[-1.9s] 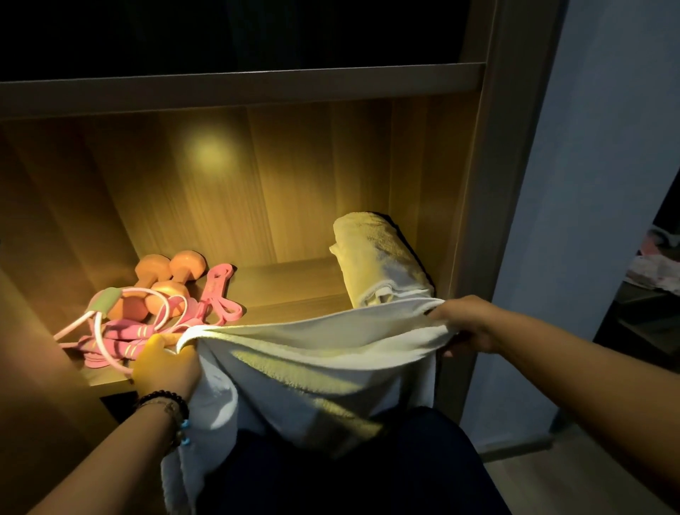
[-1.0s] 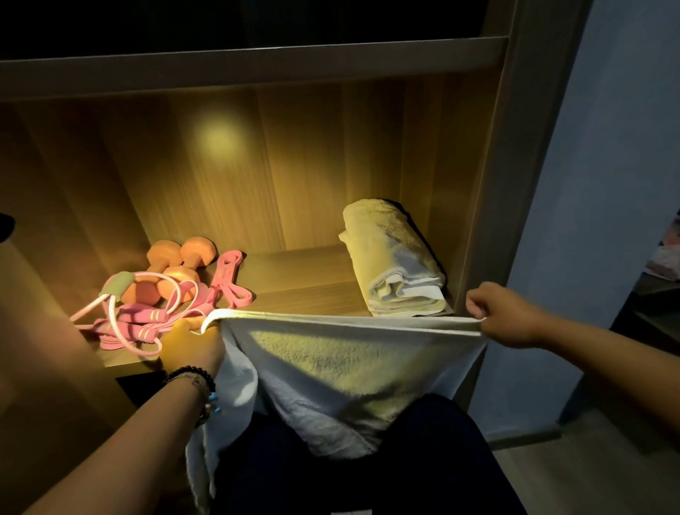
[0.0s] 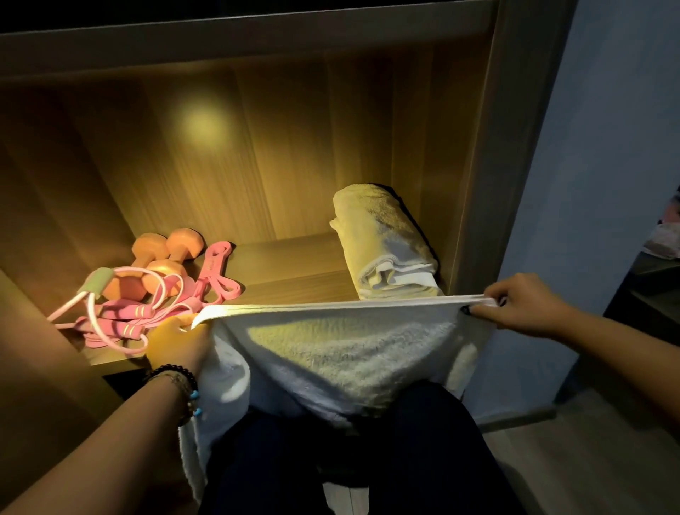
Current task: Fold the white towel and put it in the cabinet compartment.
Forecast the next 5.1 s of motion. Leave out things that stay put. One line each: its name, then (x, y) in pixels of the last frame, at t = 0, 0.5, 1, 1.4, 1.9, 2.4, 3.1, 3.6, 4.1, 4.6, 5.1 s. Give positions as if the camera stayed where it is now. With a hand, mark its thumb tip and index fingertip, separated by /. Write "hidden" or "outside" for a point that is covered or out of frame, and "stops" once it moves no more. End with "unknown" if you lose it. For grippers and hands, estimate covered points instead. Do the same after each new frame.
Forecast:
white towel: (335, 359) (340, 379) (325, 377) (307, 416) (313, 432) (326, 392) (296, 377) (306, 393) (278, 370) (279, 352) (267, 336)
left hand: (208, 307)/(212, 326) (251, 327)/(230, 333) (275, 243)/(294, 280) (303, 311)/(293, 337) (287, 357)/(289, 360) (284, 308)/(287, 307) (265, 284)/(277, 272) (295, 324)/(292, 297) (260, 269)/(245, 240) (232, 237)/(219, 236) (196, 227)/(179, 220)
right hand: (472, 309)/(489, 320) (472, 322)/(481, 315) (380, 316)/(354, 318) (300, 395)/(300, 370) (334, 372)/(334, 374) (363, 314)/(349, 310) (275, 286)/(274, 284) (279, 296)/(289, 294) (287, 312)/(289, 299) (275, 318)/(295, 317) (329, 353)/(331, 346)

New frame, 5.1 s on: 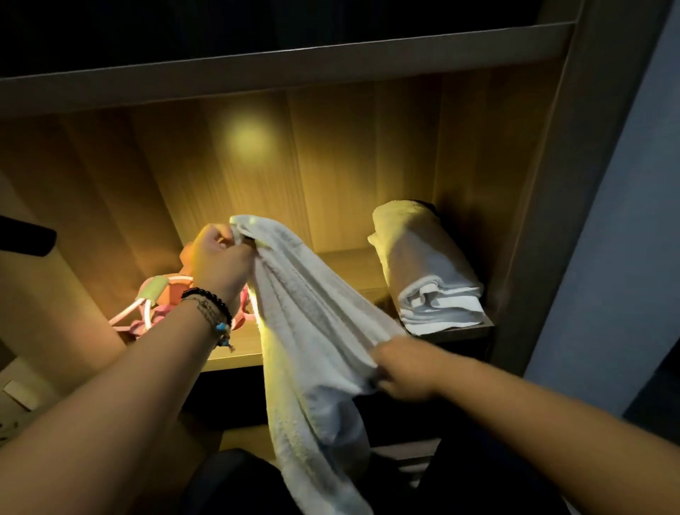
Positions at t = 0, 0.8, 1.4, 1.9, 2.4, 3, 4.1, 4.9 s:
white towel: (313, 356) (398, 360) (352, 348) (330, 346) (317, 336) (344, 331) (375, 500) (329, 465)
left hand: (251, 244)/(238, 238) (288, 311)/(285, 317) (244, 248)/(242, 258) (208, 259)/(204, 271) (179, 258)/(177, 261) (147, 181)/(149, 208) (198, 398)/(198, 397) (327, 371)/(315, 369)
right hand: (374, 377)/(374, 369) (436, 264)/(434, 253) (416, 241)/(436, 238) (415, 262)/(425, 264) (392, 203)/(409, 204) (493, 114)/(502, 105) (471, 332)/(477, 330) (368, 407)/(370, 391)

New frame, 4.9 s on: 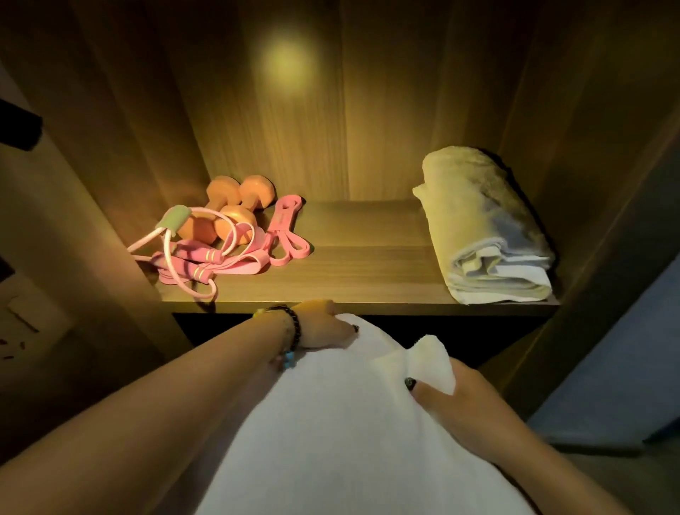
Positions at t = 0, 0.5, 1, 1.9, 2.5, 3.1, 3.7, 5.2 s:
white towel: (351, 430) (354, 421) (358, 397) (306, 370) (277, 279) (379, 271) (410, 440) outside
left hand: (357, 330)/(342, 326) (377, 342)/(367, 339) (359, 288)/(343, 289) (308, 241)/(314, 145) (185, 105)/(167, 58) (174, 130)/(192, 100) (252, 318)/(262, 322) (287, 473)/(315, 453)
right hand: (403, 377)/(406, 359) (400, 370)/(400, 359) (396, 349)/(392, 320) (307, 202)/(310, 165) (426, 313)/(449, 294) (610, 72)/(613, 56) (503, 254)/(512, 219) (543, 469)/(495, 453)

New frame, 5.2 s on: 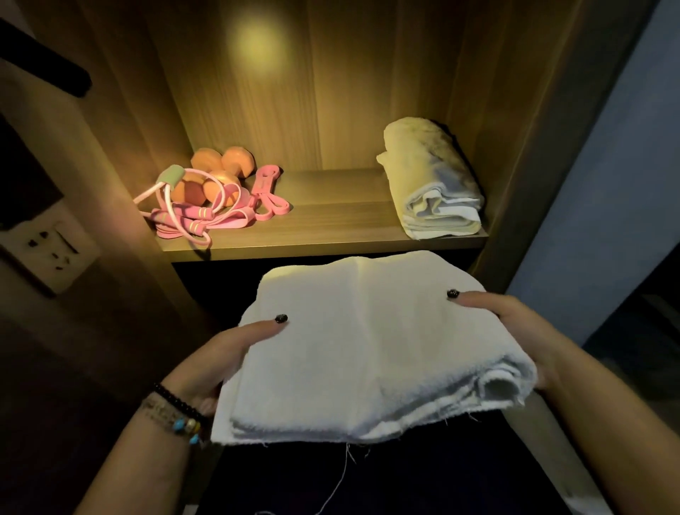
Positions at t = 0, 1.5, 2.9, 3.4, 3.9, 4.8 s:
white towel: (372, 348) (375, 350) (334, 310) (324, 281) (382, 273) (382, 305)
left hand: (284, 325)/(303, 328) (340, 281)/(326, 258) (306, 267)/(327, 266) (281, 287)/(300, 253) (260, 224)/(289, 219) (301, 239)/(309, 254)
right hand: (449, 302)/(425, 309) (394, 281)/(407, 258) (328, 269)/(301, 251) (360, 271)/(348, 266) (415, 253)/(398, 244) (349, 257)/(352, 256)

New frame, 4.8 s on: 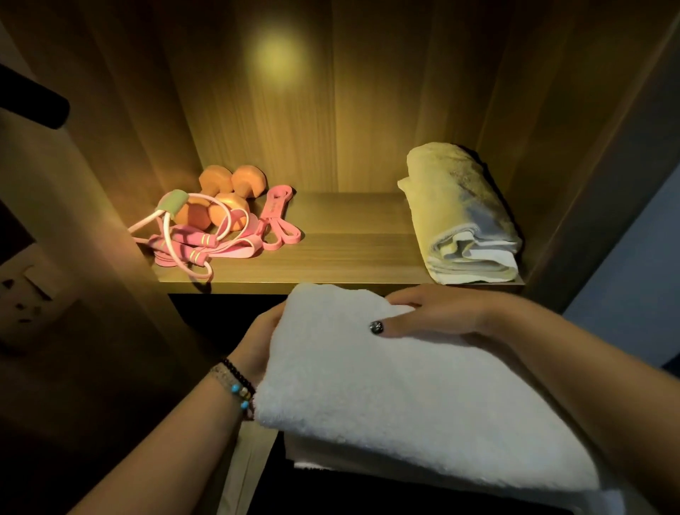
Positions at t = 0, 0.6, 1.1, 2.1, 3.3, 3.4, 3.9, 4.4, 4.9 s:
white towel: (409, 393) (418, 397) (437, 407) (468, 191) (453, 198) (452, 198) (460, 178) (471, 173) (471, 173)
left hand: (313, 308)/(321, 319) (324, 358)/(331, 348) (328, 337)/(330, 325) (443, 174)/(435, 177) (461, 147)/(460, 125) (459, 147)/(458, 124) (450, 187)/(443, 164) (450, 227)/(436, 188) (498, 281)/(484, 203)
right hand: (372, 330)/(371, 312) (396, 335)/(408, 343) (413, 368)/(389, 342) (505, 178)/(487, 198) (475, 179)/(484, 165) (473, 180)/(480, 167) (478, 196)/(486, 185) (494, 231)/(495, 189) (552, 328)/(567, 239)

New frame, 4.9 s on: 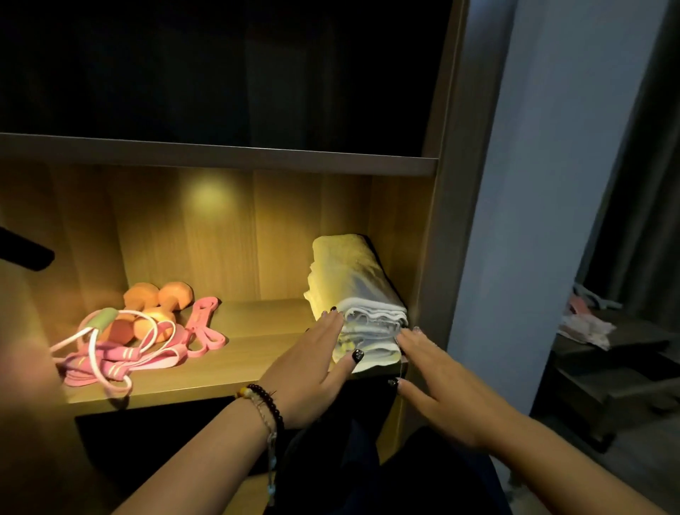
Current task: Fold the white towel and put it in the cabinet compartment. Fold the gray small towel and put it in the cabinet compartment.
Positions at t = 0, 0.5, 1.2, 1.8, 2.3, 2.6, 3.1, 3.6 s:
left hand: (356, 352)/(345, 305) (442, 327)/(432, 289) (549, 267)/(547, 249) (659, 228)/(649, 212) (678, 236)/(656, 223) (661, 235)/(639, 222) (619, 227)/(596, 221) (594, 255)/(568, 247)
right hand: (390, 378)/(393, 323) (473, 352)/(491, 306) (588, 308)/(586, 276) outside outside outside/(678, 234) (628, 241)/(615, 236) (613, 254)/(594, 250)

